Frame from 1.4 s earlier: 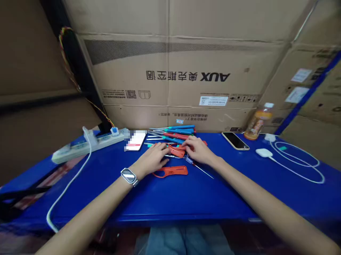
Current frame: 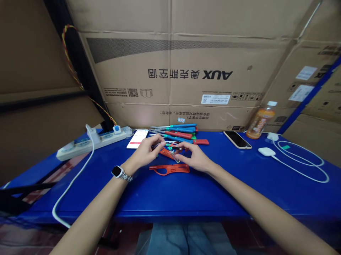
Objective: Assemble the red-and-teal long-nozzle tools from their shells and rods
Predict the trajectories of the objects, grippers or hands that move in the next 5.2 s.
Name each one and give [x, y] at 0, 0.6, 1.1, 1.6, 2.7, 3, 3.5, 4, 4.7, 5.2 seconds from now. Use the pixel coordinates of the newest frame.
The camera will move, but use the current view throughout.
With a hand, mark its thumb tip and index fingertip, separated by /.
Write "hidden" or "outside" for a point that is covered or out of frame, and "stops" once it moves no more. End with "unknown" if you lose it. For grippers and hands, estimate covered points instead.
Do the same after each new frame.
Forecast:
metal nozzle rod with wires: [159, 145] [157, 144] [157, 149] [153, 156] [154, 157] [151, 160] [132, 164] stops
small clear gas tank: [176, 147] [175, 149] [183, 148] [179, 156] [177, 162] hidden hidden hidden [176, 158] [176, 158]
left hand: [166, 143]/[163, 147] [166, 140]/[163, 143] [166, 151]/[161, 156] [158, 160]/[158, 161] [161, 160]/[160, 161] [161, 160]/[162, 156] [165, 167]/[166, 169] [166, 167]/[165, 169] [168, 169]/[169, 173] [169, 170]/[168, 176]
right hand: [175, 154]/[173, 150] [163, 157]/[166, 151] [181, 155]/[178, 145] [176, 160]/[174, 157] [170, 167]/[171, 167] [171, 165]/[173, 167] [173, 167]/[171, 168] [173, 169]/[171, 166] [176, 172]/[172, 172] [176, 172]/[173, 175]

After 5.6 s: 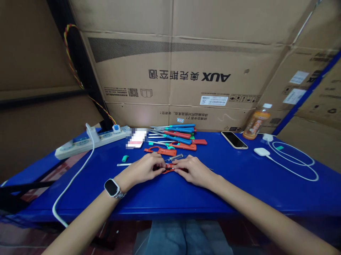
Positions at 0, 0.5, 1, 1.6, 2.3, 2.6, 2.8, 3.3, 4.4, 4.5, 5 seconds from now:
red plastic shell half (open side): [170, 169] [172, 169] [173, 168] [173, 167] [176, 166] stops
metal nozzle rod with wires: [133, 164] [134, 165] [134, 164] [139, 163] [139, 165] [138, 167] [162, 164] hidden [165, 163] stops
small clear gas tank: [176, 157] [176, 157] [177, 158] [178, 159] [182, 164] stops
left hand: [166, 168]/[166, 171] [169, 171]/[170, 170] [168, 162]/[167, 164] [175, 160]/[172, 160] [175, 170]/[172, 164] [175, 171]/[172, 164] [175, 171]/[171, 165] [176, 165]/[175, 164] [177, 171]/[176, 163] [177, 171]/[176, 164] [175, 167]/[173, 164]
right hand: [176, 171]/[171, 172] [175, 170]/[173, 174] [175, 160]/[175, 159] [178, 158]/[178, 158] [182, 164]/[179, 165] stops

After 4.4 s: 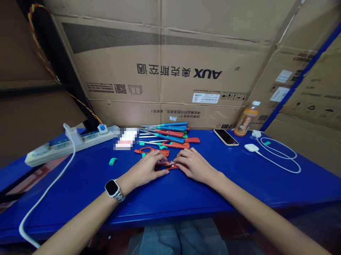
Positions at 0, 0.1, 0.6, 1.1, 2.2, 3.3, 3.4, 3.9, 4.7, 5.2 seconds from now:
metal nozzle rod with wires: [157, 164] [157, 164] [156, 165] [152, 163] hidden hidden hidden [127, 170] [129, 167] [130, 168]
left hand: [170, 172]/[169, 164] [170, 171]/[168, 164] [168, 168]/[165, 165] [161, 163]/[163, 162] [158, 160]/[158, 165] [158, 162]/[159, 166] [156, 163]/[159, 167] [158, 167]/[161, 171] [158, 167]/[164, 167] [159, 167]/[166, 165]
right hand: [177, 164]/[173, 164] [177, 164]/[173, 165] [177, 164]/[174, 166] [177, 165]/[175, 166] [167, 162]/[166, 163] [169, 161]/[166, 163] [170, 161]/[167, 163] [170, 162]/[166, 162] [171, 162]/[167, 162] [180, 168]/[174, 166]

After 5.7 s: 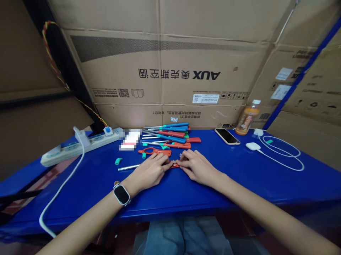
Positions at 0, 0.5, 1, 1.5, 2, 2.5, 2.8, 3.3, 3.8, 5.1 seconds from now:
red plastic shell half (open side): [174, 165] [168, 166] [161, 165] [160, 165] [162, 165] [163, 166] [162, 166] [162, 167] [162, 166] [167, 166]
metal nozzle rod with wires: [134, 166] [127, 171] [141, 164] [138, 166] [143, 165] [146, 166] [141, 167] [141, 167] [135, 166] [134, 164]
left hand: [164, 169]/[173, 164] [161, 164]/[169, 157] [152, 165]/[157, 164] [152, 165]/[157, 166] [156, 164]/[157, 168] [155, 164]/[156, 169] [156, 163]/[158, 168] [155, 163]/[157, 168] [160, 164]/[158, 167] [157, 150]/[157, 154]
right hand: [180, 167]/[178, 168] [180, 166]/[175, 166] [166, 161]/[164, 161] [165, 162]/[163, 165] [167, 162]/[164, 165] [166, 162]/[164, 165] [168, 162]/[165, 165] [168, 162]/[165, 165] [167, 162]/[165, 165] [170, 148]/[170, 149]

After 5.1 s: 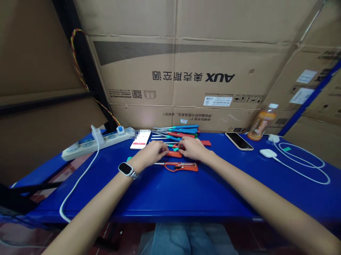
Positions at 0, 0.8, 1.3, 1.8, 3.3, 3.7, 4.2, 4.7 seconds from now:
red plastic shell half (open side): [181, 167] [181, 167] [181, 167] [181, 167] [181, 168] [178, 168] [174, 168] [174, 169]
metal nozzle rod with wires: [158, 164] [158, 164] [158, 164] [158, 164] [146, 166] hidden hidden hidden
teal plastic trigger: [176, 149] [179, 150] [176, 152] [176, 155] [175, 167] [175, 165] [177, 166] [178, 166]
left hand: [168, 151]/[167, 155] [180, 152]/[181, 150] [178, 150]/[174, 152] [175, 155]/[173, 155] [171, 164]/[172, 166] [173, 165]/[172, 164] [172, 170]/[171, 172] [173, 169]/[171, 172]
right hand: [180, 150]/[180, 150] [181, 150]/[181, 151] [178, 151]/[173, 148] [176, 159]/[173, 155] [187, 171]/[182, 171] [175, 168]/[175, 162] [176, 167]/[175, 166] [177, 166]/[175, 164]

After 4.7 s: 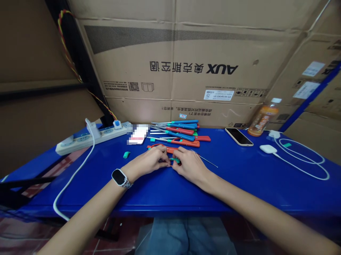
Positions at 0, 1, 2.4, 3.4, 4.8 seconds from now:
red plastic shell half (open side): [172, 164] [173, 163] [176, 162] stops
red plastic shell half (cover): [168, 149] [168, 149] [168, 149] [168, 149] [168, 142]
left hand: [171, 164]/[169, 167] [170, 164]/[170, 167] [170, 159]/[171, 161] [165, 161]/[170, 157] [155, 145]/[159, 141]
right hand: [176, 161]/[173, 159] [175, 160]/[175, 159] [176, 163]/[173, 158] [185, 159]/[180, 155] [175, 145]/[171, 144]

